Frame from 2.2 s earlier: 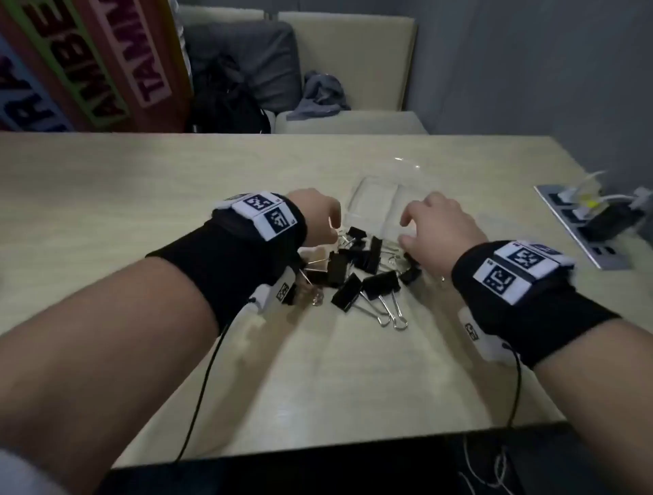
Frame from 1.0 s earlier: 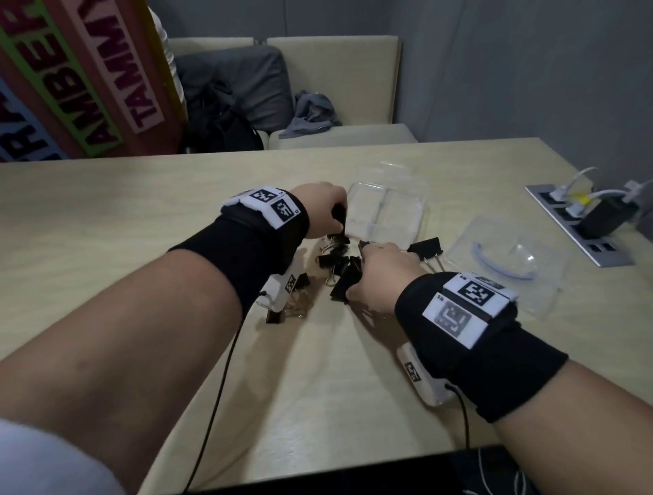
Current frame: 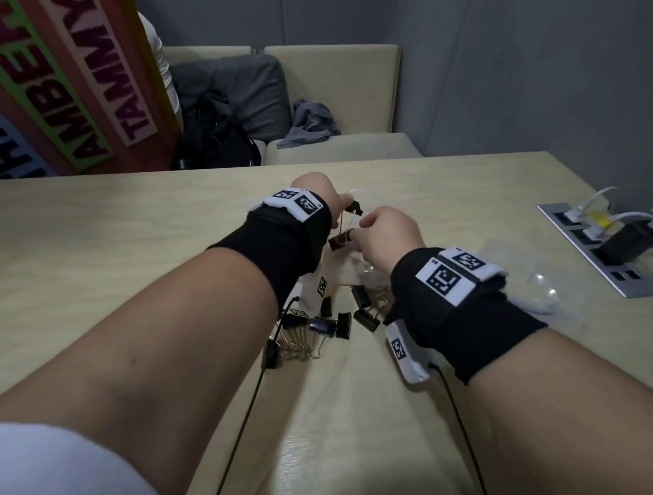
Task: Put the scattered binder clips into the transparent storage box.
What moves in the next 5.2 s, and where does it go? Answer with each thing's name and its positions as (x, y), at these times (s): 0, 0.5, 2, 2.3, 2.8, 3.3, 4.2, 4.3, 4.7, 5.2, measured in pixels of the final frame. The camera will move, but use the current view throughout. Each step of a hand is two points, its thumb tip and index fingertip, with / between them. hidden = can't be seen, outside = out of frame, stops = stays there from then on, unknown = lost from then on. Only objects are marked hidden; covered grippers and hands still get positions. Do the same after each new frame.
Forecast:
large black binder clip: (353, 207) (351, 233) (351, 233) hidden hidden hidden hidden hidden hidden hidden
large black binder clip: (341, 241) (345, 256) (345, 256) (345, 256) hidden hidden hidden hidden hidden hidden
large black binder clip: (344, 350) (344, 350) (373, 223) (388, 210) (385, 215) (371, 220) (346, 218) (348, 220) (354, 228) (339, 224)
large black binder clip: hidden hidden (306, 231) (318, 240) (337, 254) (355, 266) stops
left hand: (354, 198)/(338, 221) (339, 225)/(335, 221) (304, 239)/(302, 224) (348, 238)/(352, 241) (359, 283)/(364, 260) (349, 248)/(334, 225) (350, 231)/(347, 210) (349, 232)/(344, 214) (358, 239)/(354, 216) (330, 276)/(336, 243)
right hand: (360, 230)/(358, 225) (365, 266)/(369, 268) (357, 223)/(374, 209) (374, 208)/(389, 198) (375, 210)/(390, 209) (369, 208)/(382, 214) (378, 221)/(360, 213) (396, 220)/(376, 215) (441, 278)/(461, 289) (429, 285)/(446, 277)

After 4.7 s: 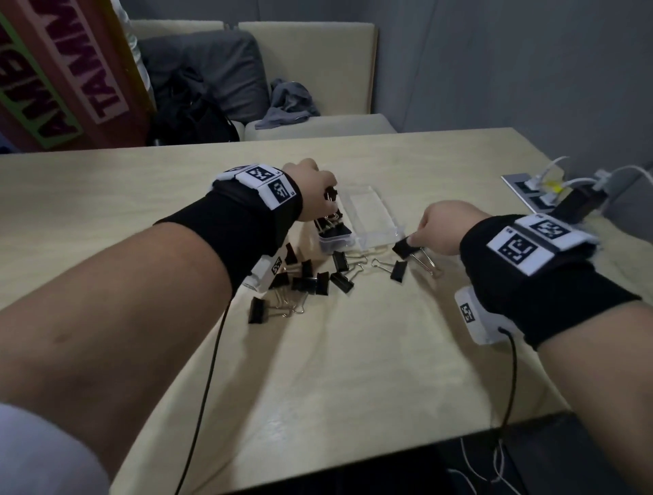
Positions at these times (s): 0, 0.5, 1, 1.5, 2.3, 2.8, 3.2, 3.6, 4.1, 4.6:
large black binder clip: (405, 248) (400, 242) (411, 217) (321, 222) (334, 221) (347, 217) stops
small black binder clip: (342, 282) (342, 282) (342, 282) (342, 282) (342, 282) (328, 273) (331, 268) (333, 265) (389, 184) (378, 199)
small black binder clip: (277, 280) (277, 280) (277, 280) (277, 280) (277, 280) (279, 274) (280, 270) (283, 272) (330, 182) hidden
left hand: (335, 204)/(331, 184) (310, 239)/(314, 210) (307, 221)/(312, 208) (295, 208)/(303, 181) (295, 207)/(312, 180) (274, 313)/(293, 252) (279, 295)/(284, 260) (286, 286)/(282, 261) (331, 194)/(331, 182) (352, 178)/(356, 172)
right hand: (411, 238)/(429, 247) (401, 246)/(416, 239) (407, 225)/(424, 212) (349, 230)/(331, 225) (341, 218)/(321, 209) (325, 286)/(329, 261) (328, 284)/(334, 256) (331, 277)/(332, 257) (372, 195)/(384, 175) (399, 205)/(390, 178)

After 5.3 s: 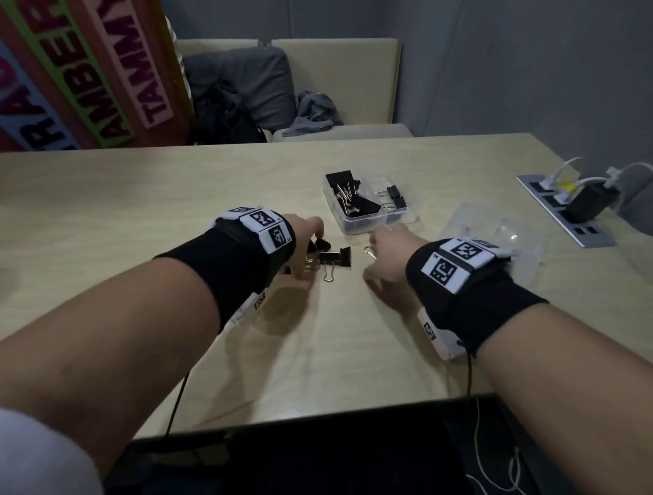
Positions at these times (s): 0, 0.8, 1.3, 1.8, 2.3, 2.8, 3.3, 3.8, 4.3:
transparent storage box: (367, 202) (367, 202) (367, 202) (367, 202) (370, 215) (380, 231) stops
small black binder clip: (330, 258) (359, 262) (374, 248) hidden hidden hidden hidden hidden hidden
small black binder clip: (345, 256) (363, 264) (373, 268) (388, 260) (388, 260) (368, 275) (376, 261) (384, 248) (396, 218)
small black binder clip: (322, 245) (322, 245) (322, 245) (322, 245) (322, 245) (322, 245) (340, 270) hidden hidden
left hand: (301, 279)/(314, 235) (307, 260)/(308, 236) (306, 242)/(308, 246) (387, 166)/(394, 160) (343, 223)/(341, 223) (317, 277)/(310, 241) (328, 266)/(314, 266) (336, 268)/(330, 264) (334, 280)/(332, 263)
right hand: (367, 272)/(376, 250) (357, 267)/(365, 255) (374, 256)/(380, 249) (405, 186)/(412, 174) (403, 240)/(377, 224) (381, 283)/(367, 259) (388, 278)/(380, 271) (391, 257)/(376, 253) (405, 225)/(389, 207)

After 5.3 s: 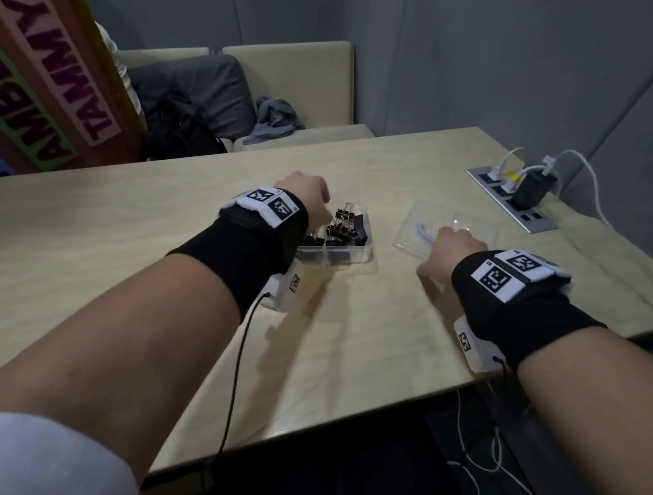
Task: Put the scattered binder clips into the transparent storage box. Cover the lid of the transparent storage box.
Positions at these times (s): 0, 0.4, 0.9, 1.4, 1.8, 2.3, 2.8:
transparent lid with blue handle: (445, 230) (426, 209) (331, 218) (331, 220) (336, 193) (332, 193) (330, 216)
left hand: (331, 214)/(326, 197) (316, 272)/(287, 204) (300, 252)/(288, 191) (300, 217)/(291, 194) (293, 181)/(277, 164) (300, 180)/(294, 198) (306, 211)/(294, 187)
right hand: (425, 265)/(443, 244) (407, 241)/(423, 228) (344, 245)/(333, 223) (365, 225)/(383, 220) (395, 177)/(385, 158) (368, 206)/(367, 213) (366, 216)/(372, 209)

